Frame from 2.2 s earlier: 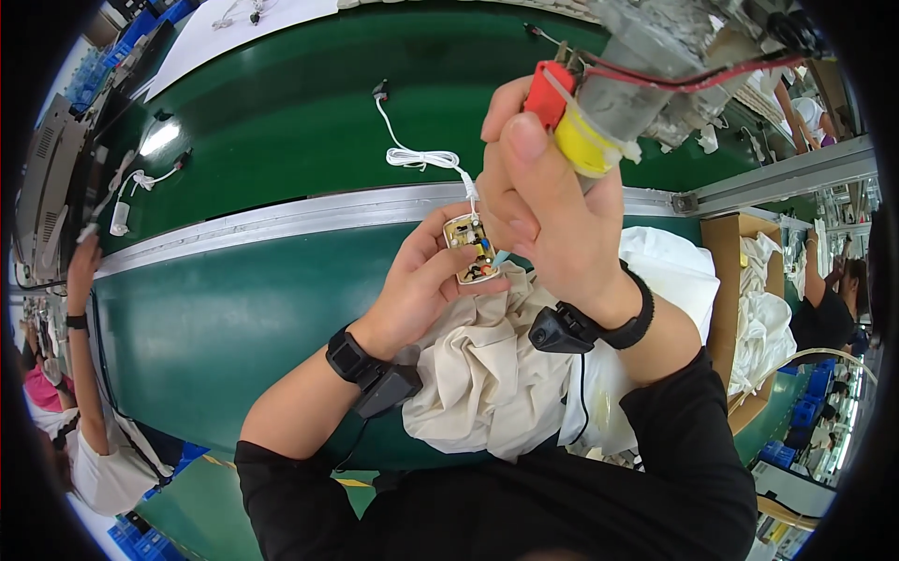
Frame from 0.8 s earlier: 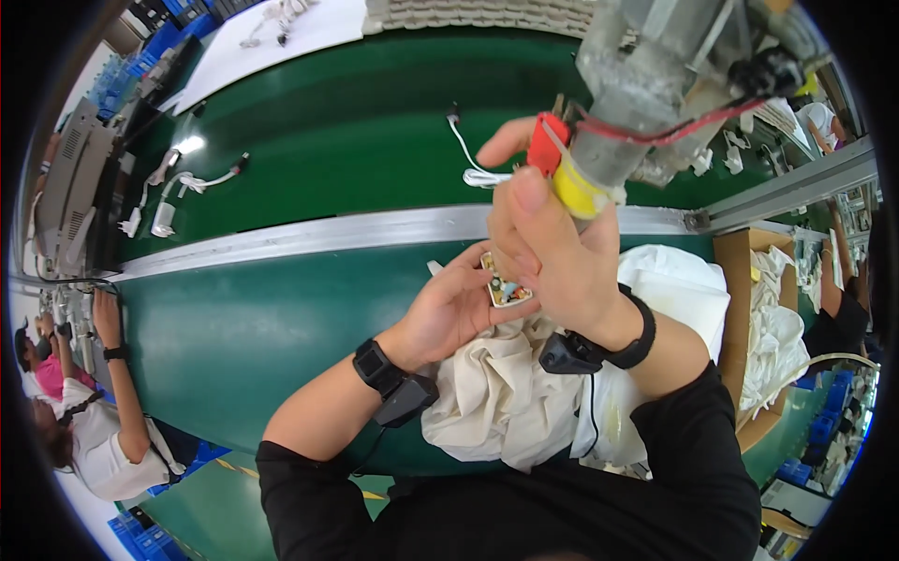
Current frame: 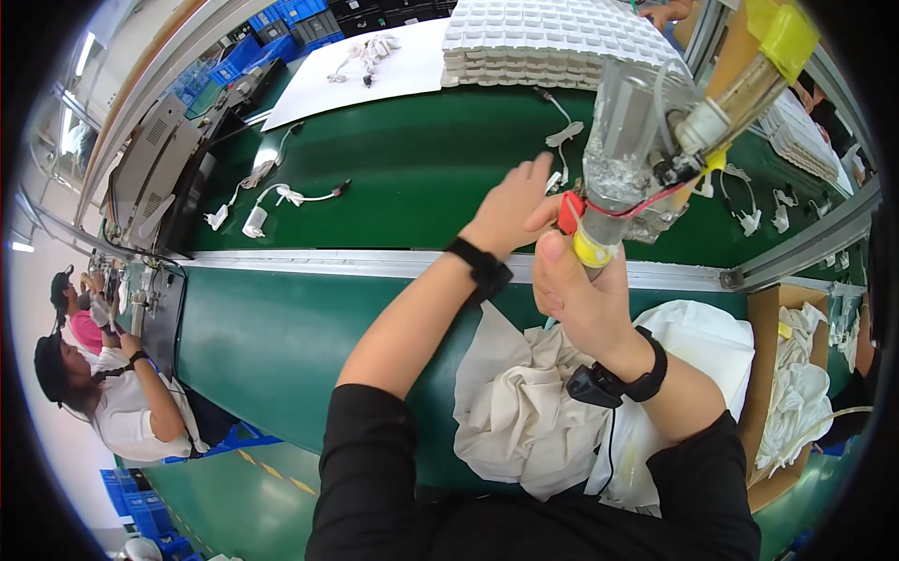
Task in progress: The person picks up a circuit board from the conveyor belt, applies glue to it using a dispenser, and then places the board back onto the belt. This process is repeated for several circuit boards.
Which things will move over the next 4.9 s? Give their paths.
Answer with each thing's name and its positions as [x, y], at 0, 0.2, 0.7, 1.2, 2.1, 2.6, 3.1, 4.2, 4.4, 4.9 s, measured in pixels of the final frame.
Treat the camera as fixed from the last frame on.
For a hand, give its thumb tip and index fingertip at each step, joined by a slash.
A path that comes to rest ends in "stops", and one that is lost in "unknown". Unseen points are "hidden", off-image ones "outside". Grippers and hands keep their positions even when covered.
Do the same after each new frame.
glue dispenser with red trigger and yellow band: [604, 227] [594, 223] [589, 222] [584, 221] [614, 182] [605, 195] [595, 209] [583, 221] [585, 215] [576, 225]
white adapter with circuit board and cable: [553, 182] [689, 215] stops
white adapter with circuit board and cable: [254, 222] [254, 222] [271, 213] [373, 98] [531, 325] [524, 316] [517, 306] [526, 318] [528, 316] [527, 232]
left hand: [548, 193]/[535, 163] [379, 168]/[362, 145] [279, 212]/[262, 204] [404, 77]/[412, 87] [542, 330]/[556, 302] unknown

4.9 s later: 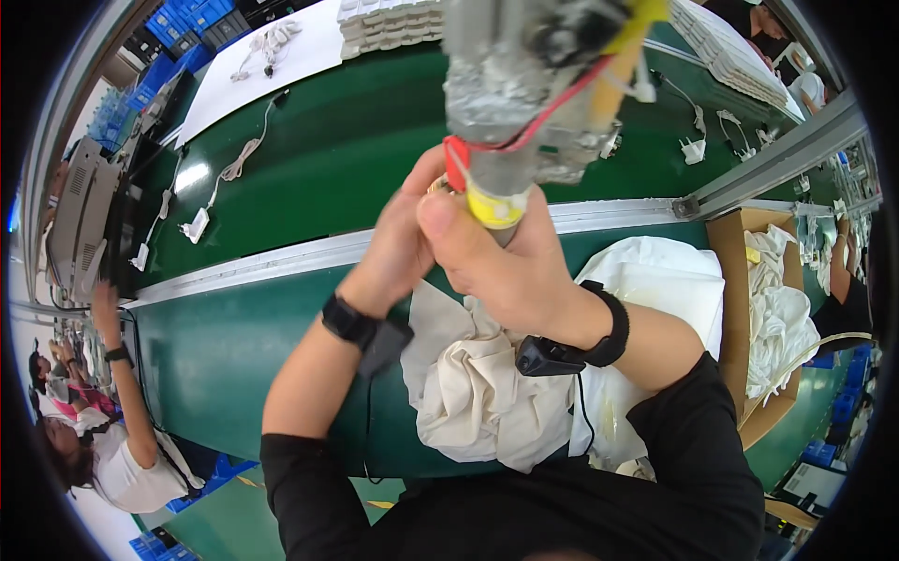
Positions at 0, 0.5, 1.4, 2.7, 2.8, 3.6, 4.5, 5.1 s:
glue dispenser with red trigger and yellow band: [500, 171] [492, 172] [496, 180] [535, 125] [534, 125] [528, 142] [512, 155] [515, 159]
white adapter with circuit board and cable: [195, 226] [195, 226] [229, 205] [464, 288] [464, 289] [440, 274] [439, 279] [450, 259]
left hand: [450, 169]/[475, 164] [499, 154]/[495, 119] [243, 205]/[235, 197] [495, 297]/[504, 263] [494, 300]/[504, 264] [463, 273]/[471, 241] [445, 256]/[486, 246] [449, 229]/[479, 211]
right hand: [435, 197]/[418, 185] [432, 193]/[420, 188] [431, 203]/[420, 193] [469, 135]/[459, 154] [469, 137]/[457, 153] [451, 159]/[441, 171] [432, 182]/[424, 183] [438, 183]/[422, 172]

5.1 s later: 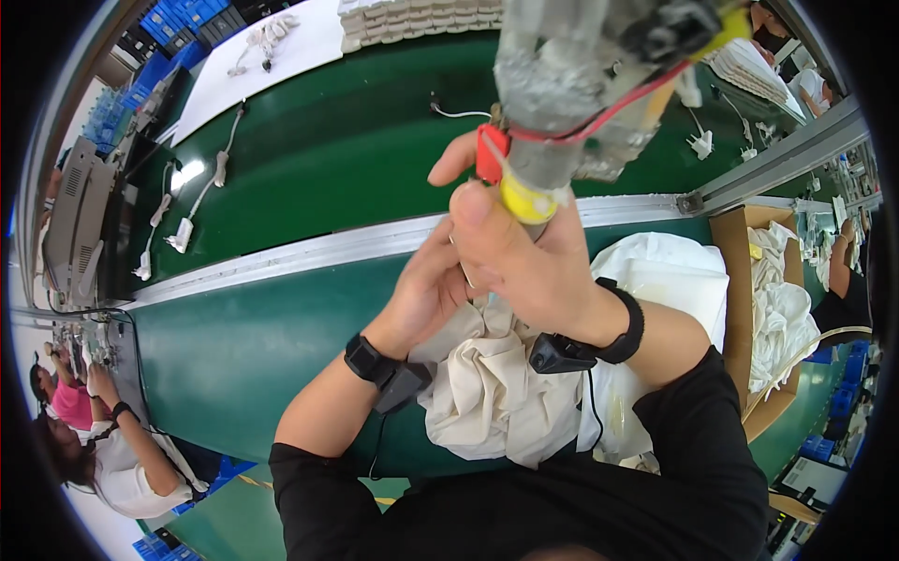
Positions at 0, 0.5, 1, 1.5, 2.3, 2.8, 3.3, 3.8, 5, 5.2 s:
glue dispenser with red trigger and yellow band: [541, 165] [516, 189] [506, 196] [527, 175] [557, 117] [552, 121] [546, 143] hidden [488, 167] [491, 188]
white adapter with circuit board and cable: [180, 236] [180, 236] [180, 236] [333, 207] [483, 298] [481, 301] [458, 283] [450, 287] [429, 307] [425, 306]
left hand: [460, 231]/[489, 211] [532, 160]/[522, 113] [216, 197]/[203, 187] [322, 181]/[342, 177] [503, 298]/[513, 260] [501, 302]/[511, 261] [472, 273]/[483, 245] [465, 274]/[478, 246] [448, 281]/[475, 251] [445, 252]/[467, 221]
right hand: [465, 190]/[442, 176] [442, 219]/[429, 218] [431, 226]/[420, 210] [449, 206]/[434, 194] [486, 130]/[466, 144] [478, 138]/[466, 153] [466, 162]/[452, 172] unknown

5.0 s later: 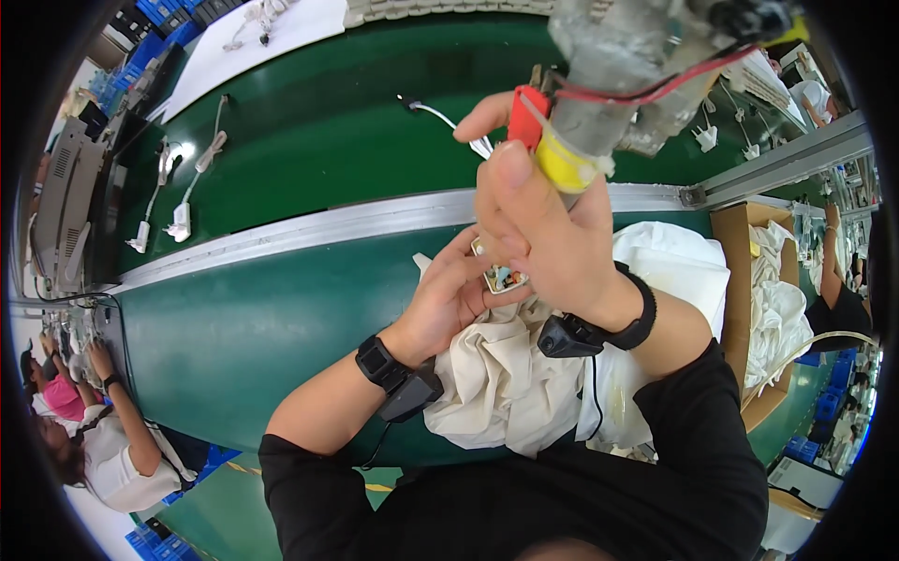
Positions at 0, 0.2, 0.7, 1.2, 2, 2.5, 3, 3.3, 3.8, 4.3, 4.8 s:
glue dispenser with red trigger and yellow band: [586, 129] [584, 149] [562, 157] [564, 157] [592, 112] [603, 94] [604, 95] [615, 100] [595, 109] [563, 134] [554, 125]
white adapter with circuit board and cable: [178, 223] [178, 223] [178, 223] [178, 223] [500, 265] [522, 285] [519, 282] [502, 262] [487, 263] [479, 273] [476, 277]
left hand: [486, 255]/[509, 227] [487, 224]/[504, 197] [536, 110]/[532, 78] [238, 164]/[213, 152] [472, 233]/[492, 219] [519, 284]/[526, 249] [518, 282]/[525, 245] [493, 260]/[504, 230] [479, 255]/[492, 224] [459, 251]/[496, 234] [458, 254]/[496, 239]
right hand: [512, 143]/[468, 131] [520, 164]/[477, 147] [487, 184]/[463, 174] [491, 180]/[462, 165] [517, 124]/[485, 123] [531, 104]/[505, 116] [535, 103]/[510, 122] [544, 106]/[510, 127] [518, 120]/[490, 139] [475, 158]/[451, 156] [464, 152]/[436, 142]

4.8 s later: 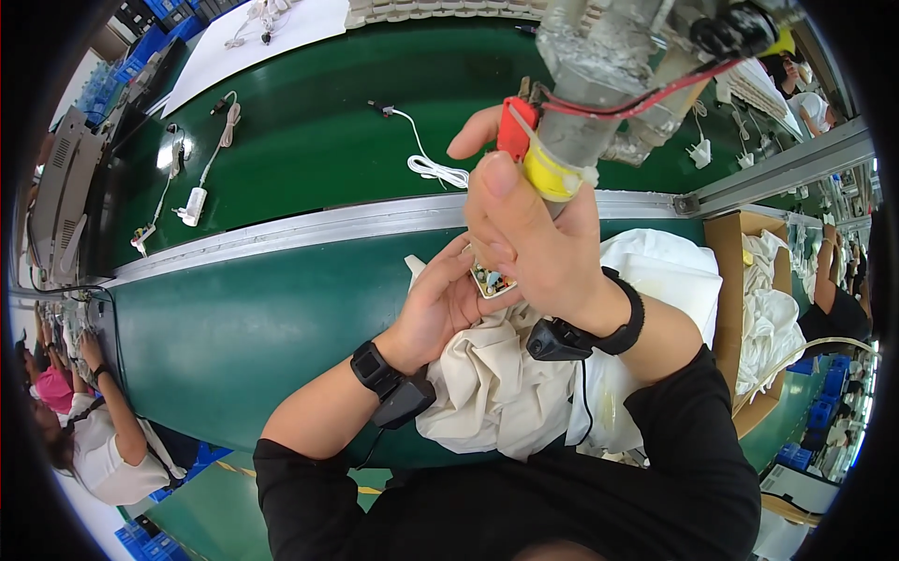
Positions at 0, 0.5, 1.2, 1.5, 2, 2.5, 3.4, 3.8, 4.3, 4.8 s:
glue dispenser with red trigger and yellow band: [572, 140] [569, 148] [580, 159] [581, 156] [602, 113] [604, 112] [594, 124] [590, 118] [568, 139] [568, 128]
white adapter with circuit board and cable: [493, 272] [450, 94] [661, 141] stops
white adapter with circuit board and cable: [192, 206] [192, 206] [239, 193] [260, 188] [542, 271] [524, 277] [494, 262] [486, 262] [481, 272] [484, 270]
left hand: [468, 253]/[503, 240] [465, 104]/[462, 81] [258, 168]/[238, 144] [271, 177]/[264, 168] [478, 245]/[494, 223] [516, 282]/[520, 243] [480, 255]/[488, 224] [475, 256]/[484, 222] [463, 255]/[497, 234] [464, 255]/[497, 238]
right hand: [497, 160]/[464, 148] [496, 167]/[466, 159] [516, 175]/[487, 166] [516, 175]/[488, 167] [542, 130]/[513, 130] [546, 121]/[513, 126] [526, 136]/[493, 147] [520, 133]/[490, 149] [491, 158]/[460, 160] [490, 140]/[452, 141]

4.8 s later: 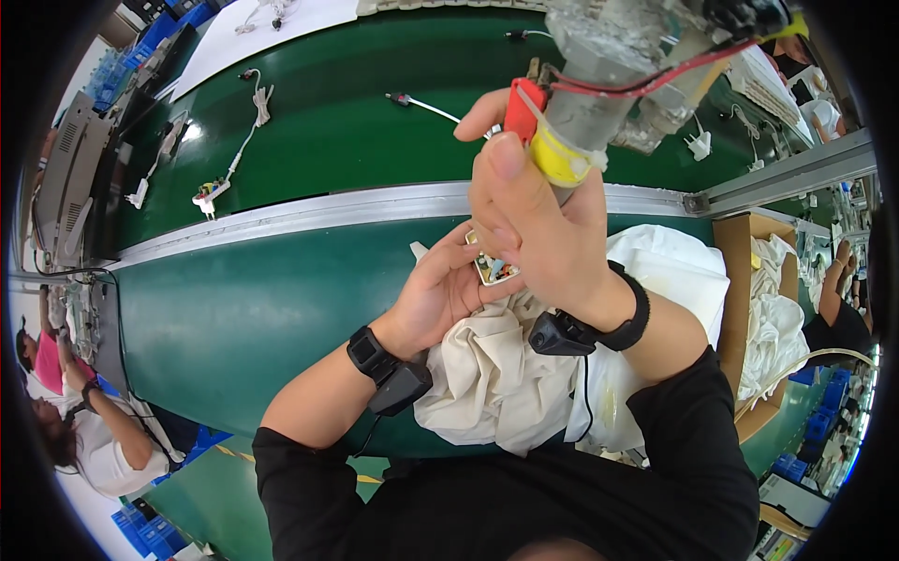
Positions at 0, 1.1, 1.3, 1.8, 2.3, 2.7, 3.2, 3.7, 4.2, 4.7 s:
glue dispenser with red trigger and yellow band: [580, 123] [600, 150] [590, 151] [599, 137] [625, 96] [629, 94] [626, 94] [606, 117] [597, 129] [584, 125]
white adapter with circuit board and cable: [209, 195] [209, 195] [256, 197] [407, 211] [536, 269] [530, 280] [521, 273] [501, 264] [514, 273] [498, 274]
left hand: [474, 242]/[508, 227] [406, 99]/[388, 80] [249, 160]/[231, 151] [412, 183]/[397, 169] [515, 262]/[520, 228] [527, 279]/[533, 238] [515, 266]/[523, 230] [487, 248]/[498, 215] [481, 245]/[510, 223] [475, 245]/[509, 227]
right hand: [504, 132]/[467, 131] [528, 166]/[496, 164] [517, 174]/[499, 190] [530, 151]/[497, 144] [560, 93]/[516, 103] [564, 92]/[528, 109] [560, 92]/[519, 109] [532, 128]/[498, 140] [520, 143]/[486, 147] [502, 140]/[470, 139]

